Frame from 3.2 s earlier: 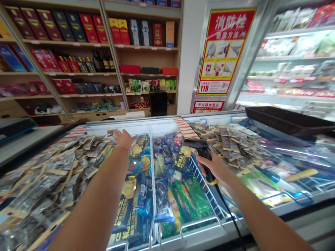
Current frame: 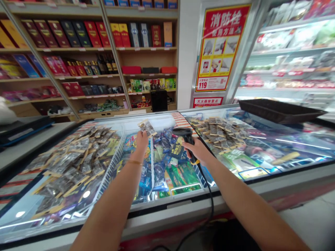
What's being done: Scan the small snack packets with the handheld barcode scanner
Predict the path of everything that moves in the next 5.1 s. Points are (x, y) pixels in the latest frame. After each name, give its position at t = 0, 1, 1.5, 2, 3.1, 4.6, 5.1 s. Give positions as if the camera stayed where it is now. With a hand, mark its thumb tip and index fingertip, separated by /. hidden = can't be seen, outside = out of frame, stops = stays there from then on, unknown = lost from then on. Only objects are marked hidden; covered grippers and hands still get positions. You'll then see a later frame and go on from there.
black and yellow barcode scanner: (186, 137) (239, 129) (185, 128) (178, 135) (172, 142) (176, 137) (241, 129)
small clear snack packet: (148, 128) (205, 120) hidden hidden hidden hidden hidden
small clear snack packet: hidden hidden hidden hidden (143, 135) (144, 129) (194, 118)
left hand: (145, 131)/(146, 134) (205, 120)/(205, 121) (141, 132)/(138, 131) (122, 138)/(118, 141) (144, 137)/(137, 136) (144, 136)/(141, 132) (198, 121)/(196, 120)
right hand: (180, 143)/(184, 142) (230, 135)/(234, 135) (178, 134)/(183, 135) (171, 140)/(177, 139) (166, 149)/(171, 147) (169, 144)/(174, 143) (231, 132)/(235, 133)

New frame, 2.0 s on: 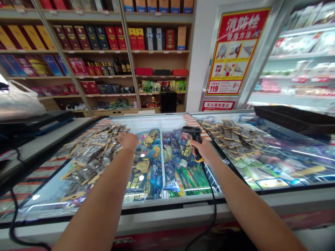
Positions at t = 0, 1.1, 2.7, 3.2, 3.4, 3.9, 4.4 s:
black and yellow barcode scanner: (195, 135) (187, 142) (193, 138) (263, 134) (285, 133) (242, 131) (193, 138)
small clear snack packet: hidden (157, 134) (159, 128) (210, 121) (235, 121) hidden hidden
left hand: (137, 135)/(133, 138) (157, 136)/(151, 135) (158, 135)/(155, 131) (214, 123)/(211, 123) (233, 123)/(232, 121) (196, 130)/(192, 127) (141, 137)/(136, 138)
right hand: (188, 140)/(192, 140) (182, 148)/(186, 147) (186, 144)/(190, 143) (252, 137)/(256, 138) (272, 135)/(275, 136) (233, 134)/(237, 136) (186, 141)/(189, 142)

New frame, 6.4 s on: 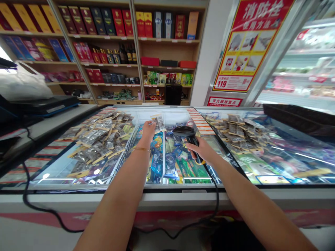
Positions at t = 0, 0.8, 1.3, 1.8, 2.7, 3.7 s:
black and yellow barcode scanner: (189, 135) (194, 131) (259, 127) (280, 129) (192, 127) (191, 131)
small clear snack packet: (158, 123) (154, 123) (201, 117) (238, 115) hidden hidden
left hand: (155, 123)/(153, 123) (155, 123)/(153, 123) (207, 113)/(204, 114) (236, 112)/(235, 112) unknown
right hand: (185, 144)/(187, 142) (189, 139)/(192, 138) (249, 130)/(252, 133) (269, 131)/(270, 134) (186, 130)/(189, 131) (184, 136)/(188, 136)

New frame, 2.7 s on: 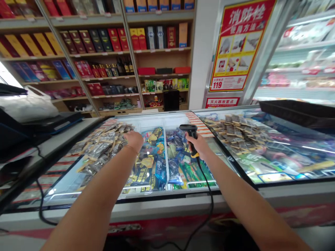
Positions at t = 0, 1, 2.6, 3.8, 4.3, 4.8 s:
black and yellow barcode scanner: (191, 132) (190, 137) (187, 139) (266, 125) (199, 127) (192, 132)
small clear snack packet: hidden (152, 137) (159, 132) (219, 119) hidden hidden
right hand: (185, 136)/(189, 136) (184, 142)/(188, 141) (183, 146)/(186, 145) (255, 128)/(259, 129) (192, 131)/(196, 131) (186, 137)/(190, 137)

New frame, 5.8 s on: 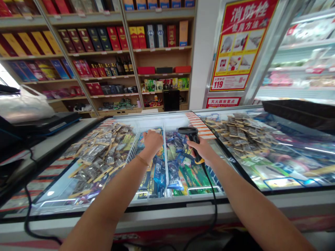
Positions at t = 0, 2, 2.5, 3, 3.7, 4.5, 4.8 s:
black and yellow barcode scanner: (192, 136) (185, 141) (229, 128) (301, 131) (242, 132) (190, 136) (190, 136)
small clear snack packet: (152, 135) (159, 129) (179, 127) (235, 129) hidden hidden hidden
left hand: (160, 135)/(159, 137) (157, 132)/(154, 128) (180, 126)/(176, 124) (230, 130)/(228, 126) (196, 132)/(192, 130) (138, 132)/(133, 131) (141, 132)/(132, 132)
right hand: (186, 141)/(190, 141) (181, 150)/(186, 149) (221, 134)/(226, 135) (286, 136)/(289, 137) (232, 137)/(236, 138) (185, 142)/(189, 142) (185, 143)/(188, 142)

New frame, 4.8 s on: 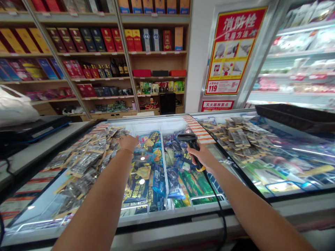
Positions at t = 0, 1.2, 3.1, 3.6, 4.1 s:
black and yellow barcode scanner: (191, 142) (197, 142) (185, 151) (186, 151) (212, 144)
left hand: (138, 137)/(128, 138) (160, 144)/(151, 139) unknown
right hand: (186, 149)/(189, 148) (191, 147)/(194, 147) (183, 162)/(185, 158) (183, 162)/(185, 159) (207, 152)/(211, 152)

